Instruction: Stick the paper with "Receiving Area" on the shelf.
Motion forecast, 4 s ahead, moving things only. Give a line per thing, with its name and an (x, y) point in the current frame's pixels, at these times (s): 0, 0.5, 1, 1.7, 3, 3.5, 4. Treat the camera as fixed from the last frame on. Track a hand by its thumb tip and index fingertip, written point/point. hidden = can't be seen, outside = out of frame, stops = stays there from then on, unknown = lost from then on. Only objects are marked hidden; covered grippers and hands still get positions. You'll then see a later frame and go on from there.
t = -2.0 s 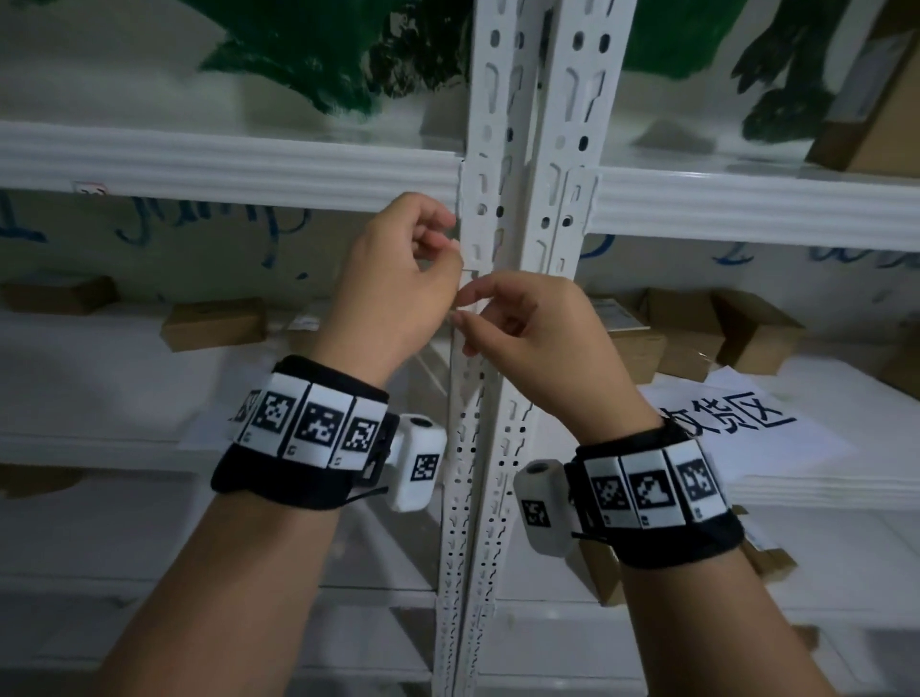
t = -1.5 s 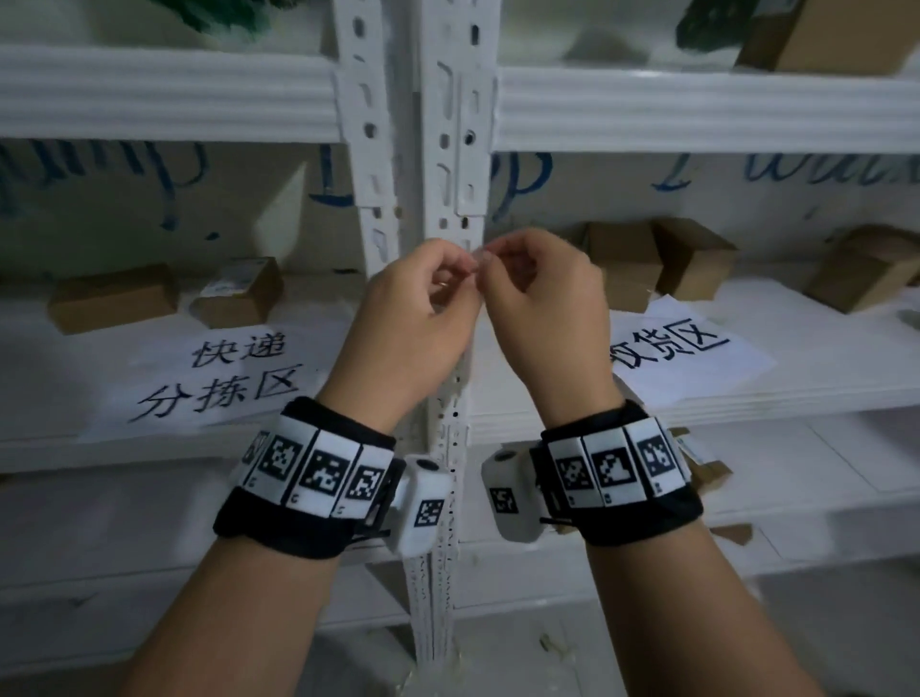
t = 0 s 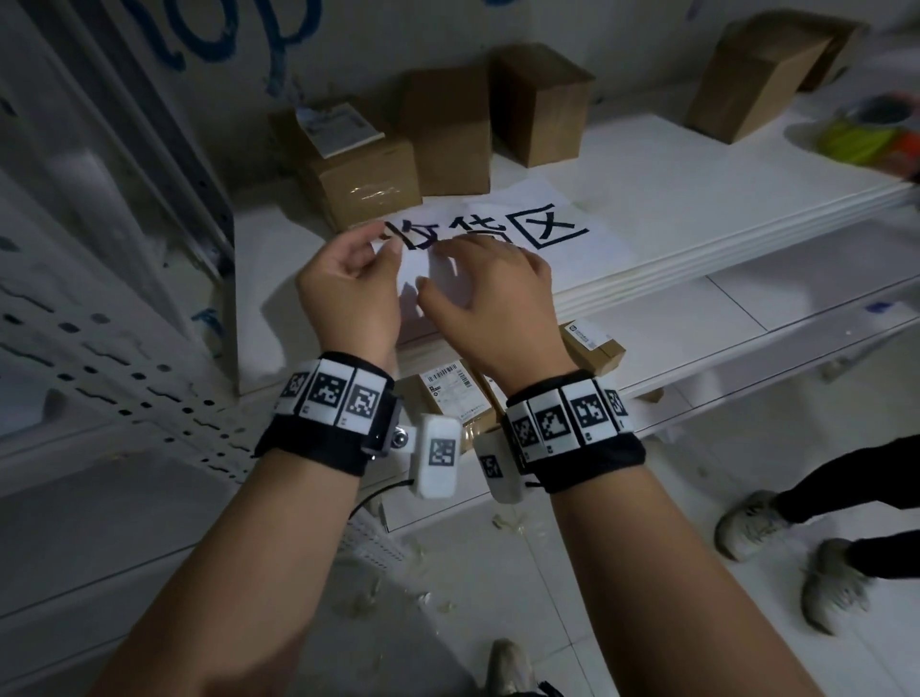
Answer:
white paper sign printed 收货区 (Receiving Area): (482, 237) (450, 241) (261, 221) outside hidden hidden hidden
left hand: (394, 243)/(384, 225) (352, 248)/(344, 206) (41, 226)/outside outside unknown
right hand: (421, 277)/(432, 250) (473, 280)/(467, 248) (412, 266)/(495, 230) (192, 188)/(350, 158) unknown

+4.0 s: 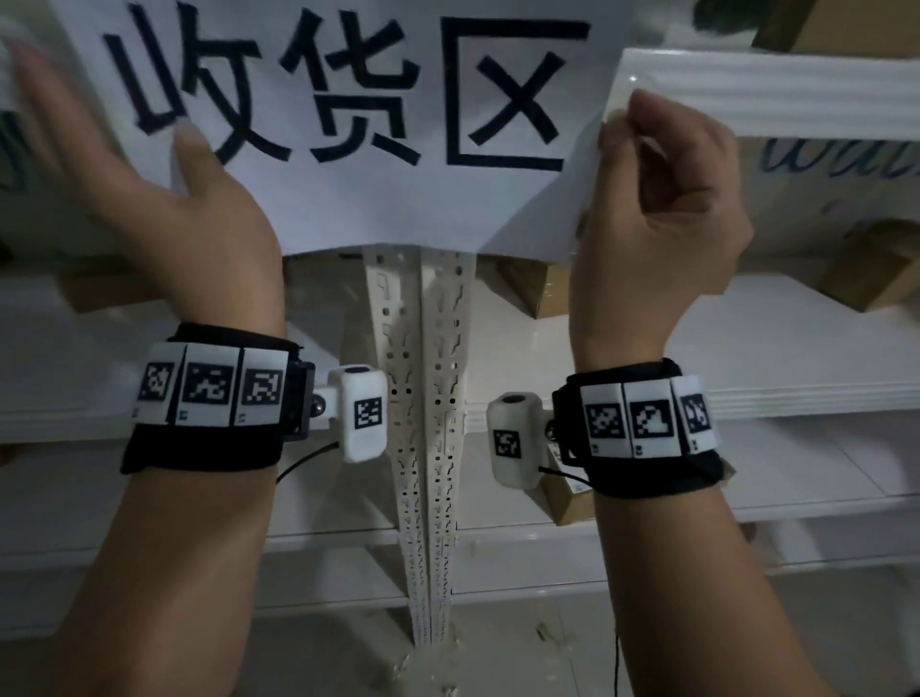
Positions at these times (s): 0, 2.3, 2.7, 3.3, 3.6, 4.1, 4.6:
white paper sign printed 收货区 (Receiving Area): (352, 86) hidden (413, 110) (412, 111) (407, 106) (403, 111) (404, 113)
strip of clear tape: (632, 79) hidden (645, 67) (623, 84) (648, 78) (630, 83) (609, 84)

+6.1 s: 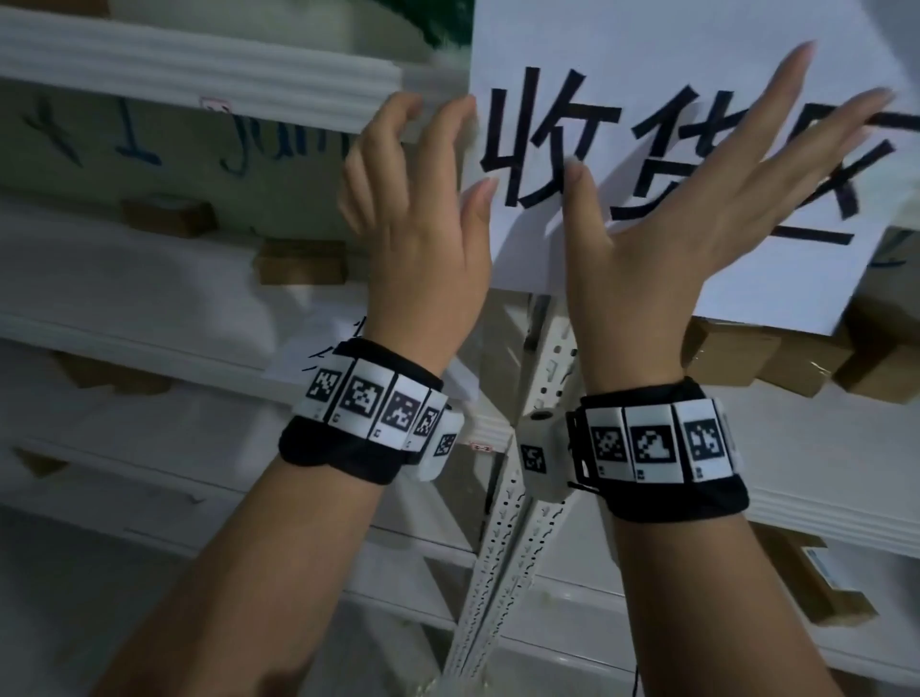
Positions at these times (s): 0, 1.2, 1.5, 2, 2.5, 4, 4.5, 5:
white paper sign printed 收货区 (Receiving Area): (683, 158) (669, 145) (672, 150) (655, 148) (655, 154) hidden (636, 152) (648, 149)
strip of clear tape: (438, 89) (424, 92) (431, 96) (434, 98) (441, 97) (459, 100) (467, 116) (457, 96)
left hand: (482, 182)/(458, 123) (435, 106)/(441, 146) (449, 118)/(444, 138) (444, 122)/(420, 131) (449, 106)/(430, 131) (413, 51)/(404, 69) (475, 89)/(430, 86) (442, 87)/(428, 48)
right hand: (591, 152)/(782, 109) (541, 134)/(642, 81) (494, 147)/(601, 95) (475, 146)/(567, 96) (497, 128)/(582, 100) unknown

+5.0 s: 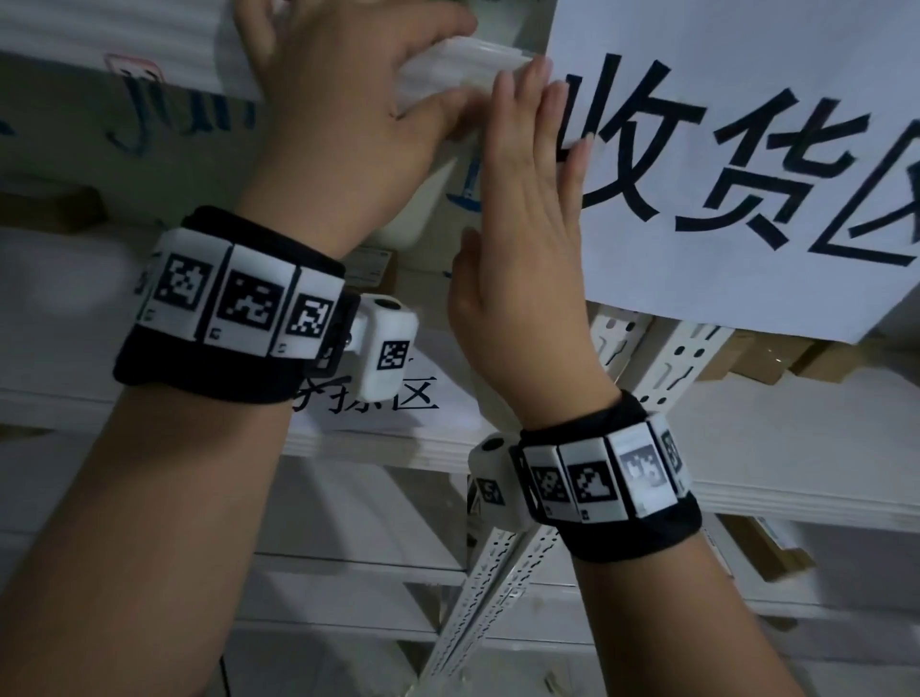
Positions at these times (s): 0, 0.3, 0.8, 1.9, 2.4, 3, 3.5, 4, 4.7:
white paper sign printed 收货区 (Receiving Area): (762, 165) (754, 161) (763, 167) (762, 148) (785, 147) (768, 149) (776, 148) (763, 150) (785, 157)
left hand: (491, 66)/(455, 9) (435, 25)/(451, 7) (469, 47)/(454, 3) (693, 118)/(751, 20) (534, 54)/outside (685, 66)/outside (809, 77)/outside (712, 85)/outside (712, 213)/(609, 89)
right hand: (498, 267)/(526, 102) (430, 257)/(487, 114) (460, 255)/(469, 111) (818, 132)/(906, 19) outside outside (823, 92)/outside (902, 124)/outside (835, 232)/outside

